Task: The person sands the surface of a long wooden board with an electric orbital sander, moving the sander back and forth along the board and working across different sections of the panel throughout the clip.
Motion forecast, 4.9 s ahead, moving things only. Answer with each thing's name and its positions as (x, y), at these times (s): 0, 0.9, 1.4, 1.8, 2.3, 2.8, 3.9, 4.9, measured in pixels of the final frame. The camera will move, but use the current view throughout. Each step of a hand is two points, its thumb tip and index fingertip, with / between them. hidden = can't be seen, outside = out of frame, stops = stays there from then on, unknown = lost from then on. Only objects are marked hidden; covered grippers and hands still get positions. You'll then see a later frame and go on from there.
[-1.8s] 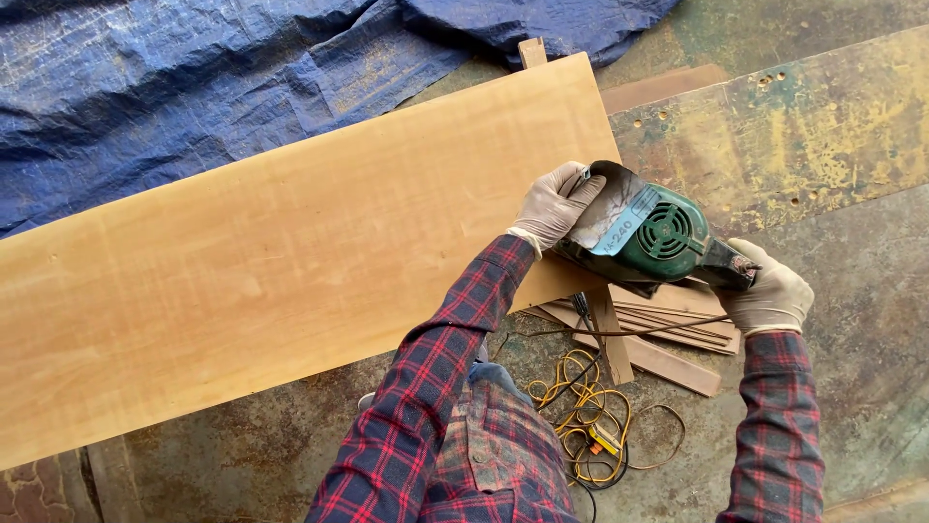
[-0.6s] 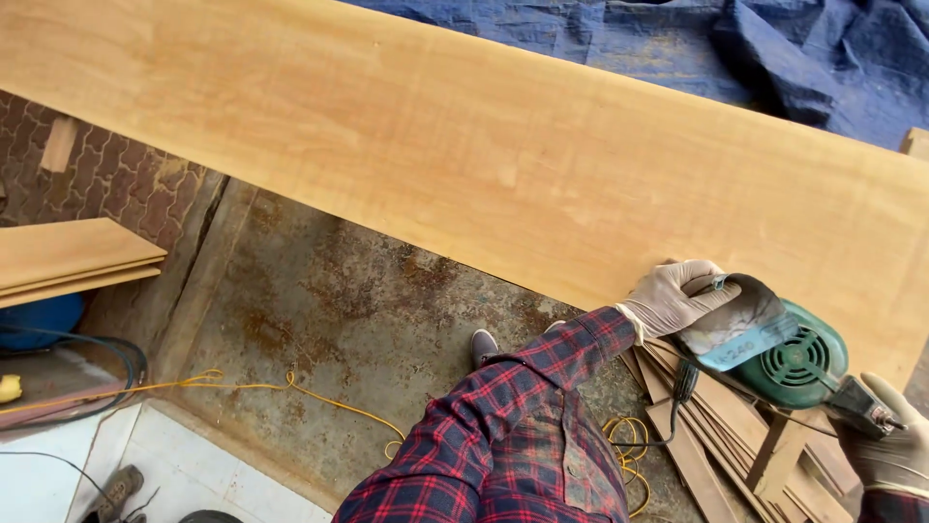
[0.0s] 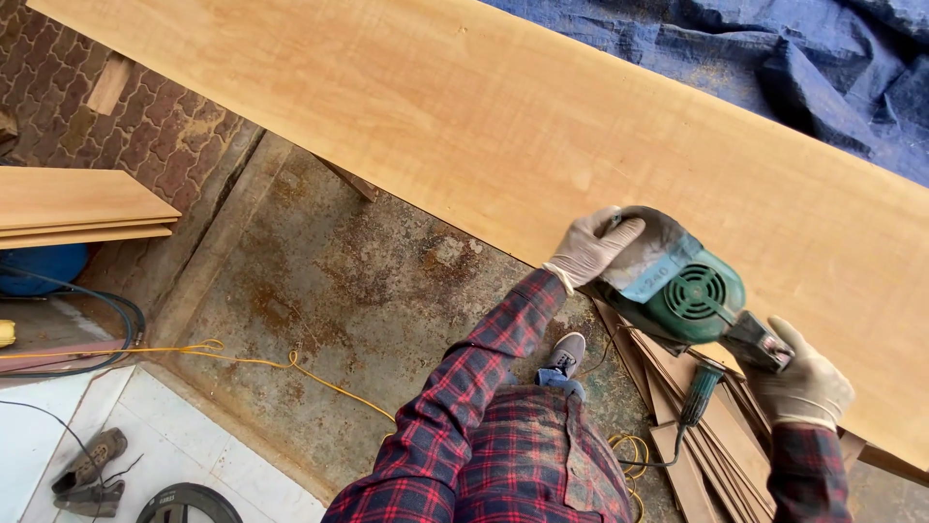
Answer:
green electric orbital sander: (691, 299) (500, 197) (435, 175) (436, 185) (599, 251) (705, 295) (916, 399) outside
folded 240-grit sandpaper sheet: (653, 254) (460, 148) (396, 126) (383, 138) (545, 197) (657, 242) (916, 352) outside
left hand: (639, 231)/(644, 220) (433, 144)/(439, 135) (371, 112)/(374, 104) (374, 116)/(375, 106) (541, 174)/(538, 161) (659, 213)/(657, 205) (925, 323)/(915, 321) outside
right hand: (738, 347)/(771, 327) (565, 241)/(587, 216) (503, 216)/(522, 199) (530, 230)/(536, 211) (698, 312)/(706, 284) (787, 367)/(799, 336) (925, 467)/outside outside

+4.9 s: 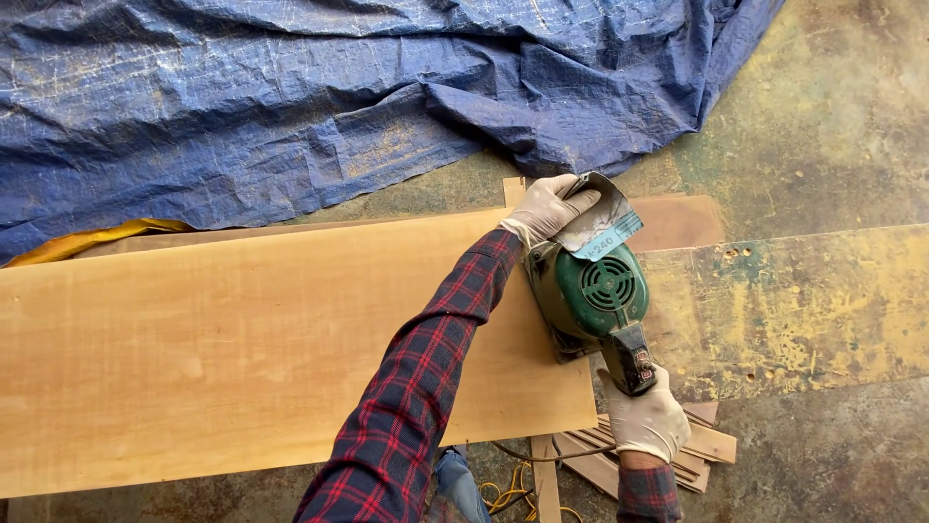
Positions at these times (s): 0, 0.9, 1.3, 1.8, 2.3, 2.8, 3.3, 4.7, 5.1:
green electric orbital sander: (599, 293) (540, 237) (539, 284) (558, 364) (535, 340) (482, 250) (432, 244) (497, 309) (392, 323)
folded 240-grit sandpaper sheet: (601, 219) (534, 156) (546, 201) (573, 285) (549, 264) (497, 168) (451, 161) (525, 225) (419, 240)
left hand: (597, 195)/(599, 194) (524, 133)/(528, 133) (541, 181)/(541, 180) (572, 259)/(566, 263) (547, 241)/(551, 236) (492, 146)/(488, 152) (445, 137)/(446, 142) (522, 205)/(515, 211) (411, 218)/(416, 209)
right hand: (602, 373)/(640, 370) (549, 319)/(588, 315) (528, 373)/(565, 374) (540, 456)/(573, 459) (516, 431)/(551, 432) (462, 343)/(493, 342) (414, 340)/(447, 335) (464, 406)/(493, 400) (372, 421)/(411, 411)

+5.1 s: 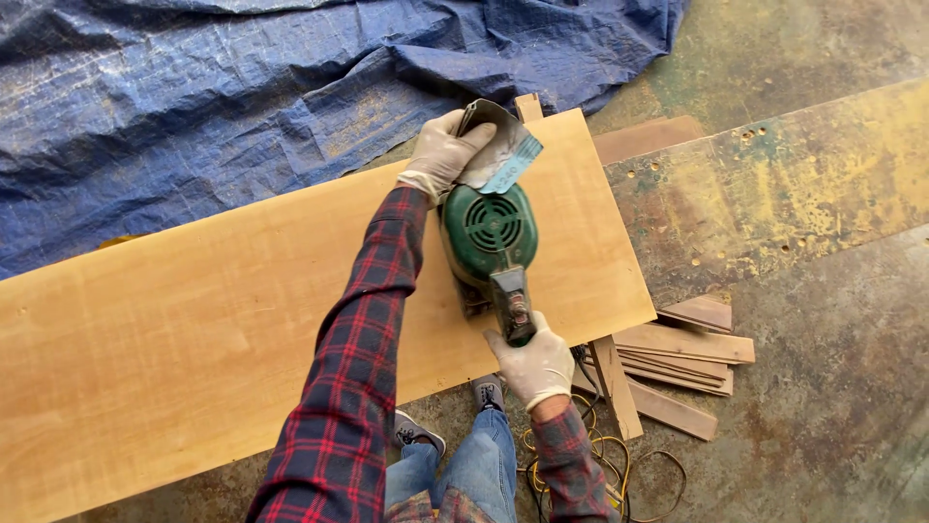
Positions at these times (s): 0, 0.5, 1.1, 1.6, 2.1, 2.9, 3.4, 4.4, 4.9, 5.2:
green electric orbital sander: (489, 237) (406, 277) (447, 260) (586, 173) (613, 121) (503, 101) (403, 132) (228, 205) (225, 235) (321, 229)
folded 240-grit sandpaper sheet: (501, 151) (406, 190) (441, 179) (594, 92) (620, 38) (500, 16) (399, 51) (221, 127) (214, 154) (316, 143)
left hand: (494, 127)/(492, 121) (398, 169)/(399, 157) (428, 160)/(429, 154) (590, 67)/(585, 72) (619, 12)/(608, 29) outside (385, 28)/(395, 32) (200, 107)/(207, 99) (192, 135)/(200, 128) (296, 125)/(304, 117)
right hand: (488, 331)/(517, 321) (412, 384)/(443, 357) (463, 354)/(488, 329) (582, 265)/(604, 260) (606, 214)/(627, 211) (507, 195)/(526, 198) (409, 226)/(430, 226) (246, 297)/(280, 283) (248, 332)/(283, 307) (331, 328)/(363, 304)

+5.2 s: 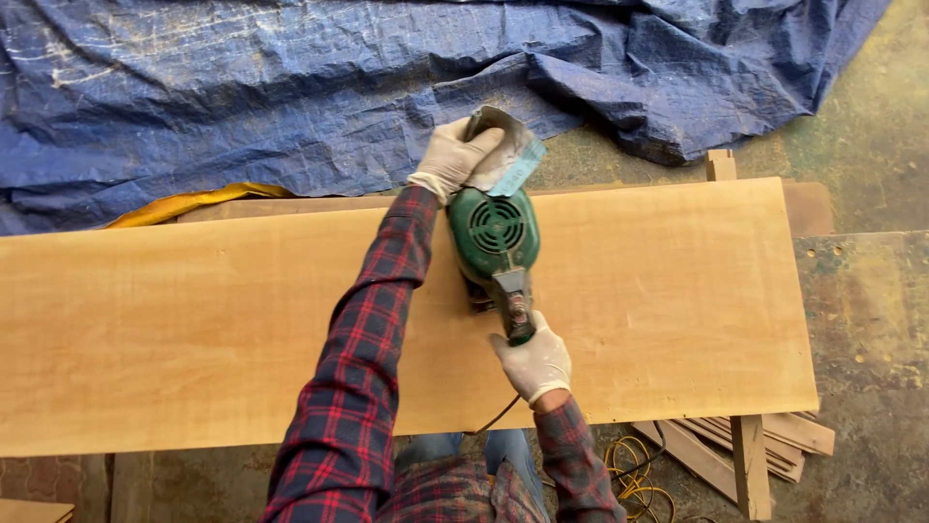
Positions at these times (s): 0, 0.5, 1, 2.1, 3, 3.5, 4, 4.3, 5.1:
green electric orbital sander: (495, 237) (630, 272) (756, 301) (727, 327) (545, 359) (683, 377) (837, 418) (852, 437) (637, 438)
folded 240-grit sandpaper sheet: (507, 153) (658, 190) (790, 223) (690, 301) (489, 359) (633, 373) (810, 425) (828, 445) (582, 434)
left hand: (498, 133)/(500, 124) (660, 172)/(656, 167) (796, 204)/(781, 202) (685, 279)/(673, 280) (470, 341)/(470, 342) (615, 351)/(609, 354) (792, 397)/(769, 395) (810, 420)/(788, 411) (562, 417)/(561, 413)
right hand: (489, 336)/(514, 318) (609, 366)/(628, 358) (722, 390)/(735, 387) (788, 369)/(798, 340) (630, 362)/(626, 329) (748, 391)/(752, 362) (876, 428)/(883, 398) (887, 444)/(895, 413) (695, 461)/(706, 426)

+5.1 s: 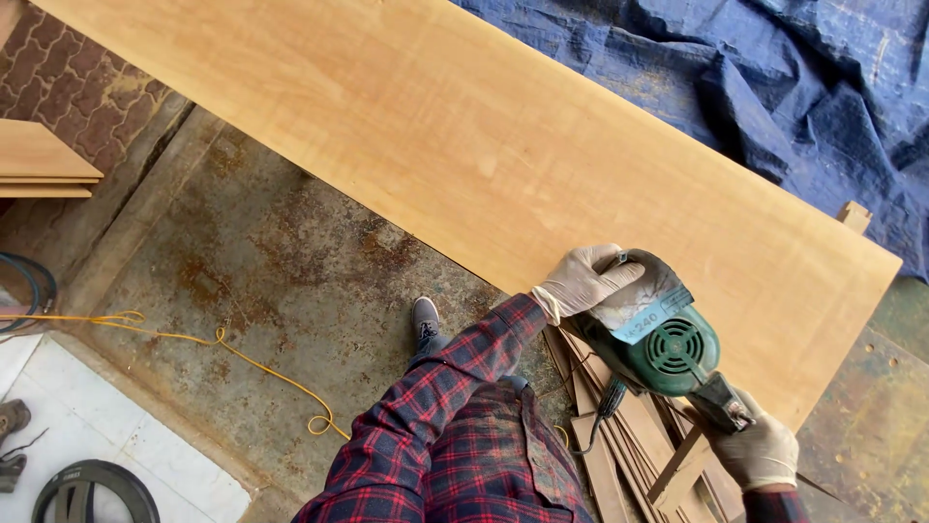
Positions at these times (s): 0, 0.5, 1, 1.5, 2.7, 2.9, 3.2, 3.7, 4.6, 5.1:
green electric orbital sander: (669, 350) (514, 269) (380, 191) (325, 160) (578, 324) (572, 310) (501, 248) (374, 155) (525, 187) (612, 263)
folded 240-grit sandpaper sheet: (644, 298) (484, 208) (345, 125) (289, 94) (538, 268) (532, 250) (465, 186) (343, 86) (511, 113) (608, 190)
left hand: (639, 271)/(632, 275) (472, 187)/(480, 181) (332, 112)/(340, 107) (300, 96)/(309, 95) (526, 246)/(520, 243) (522, 228)/(518, 231) (453, 165)/(459, 171) (321, 64)/(326, 74) (499, 92)/(495, 101) (598, 167)/(595, 170)
right hand: (692, 412)/(720, 391) (550, 334)/(579, 314) (431, 259)/(455, 239) (381, 218)/(398, 203) (615, 376)/(637, 363) (604, 368)/(636, 353) (533, 316)/(567, 299) (417, 228)/(445, 204) (550, 262)/(582, 248) (620, 340)/(663, 330)

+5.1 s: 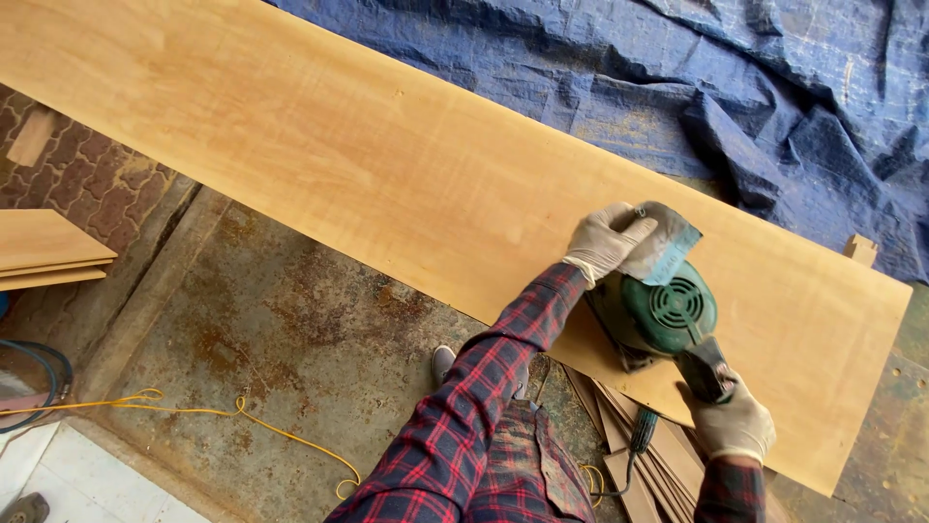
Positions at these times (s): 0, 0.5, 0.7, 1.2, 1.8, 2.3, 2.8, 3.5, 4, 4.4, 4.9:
green electric orbital sander: (666, 311) (691, 334) (683, 323) (585, 264) (413, 184) (533, 227) (548, 237) (472, 183) (666, 224) (760, 262) (736, 238)
folded 240-grit sandpaper sheet: (662, 243) (708, 262) (698, 251) (578, 200) (388, 134) (508, 172) (523, 184) (433, 138) (642, 169) (741, 204) (711, 183)
left hand: (652, 222)/(645, 222) (706, 243)/(692, 241) (695, 233)/(685, 232) (573, 178)/(572, 179) (379, 112)/(384, 106) (502, 149)/(507, 147) (517, 162)/(517, 167) (424, 117)/(427, 109) (639, 144)/(638, 142) (734, 184)/(718, 186) (700, 164)/(686, 170)
right hand: (678, 386)/(718, 372) (675, 409)/(704, 406) (668, 402)/(705, 402) (596, 338)/(633, 328) (474, 247)/(487, 221) (583, 294)/(602, 272) (595, 302)/(618, 279) (545, 225)/(553, 205) (714, 286)/(738, 262) (781, 316)/(817, 314) (758, 286)/(794, 280)

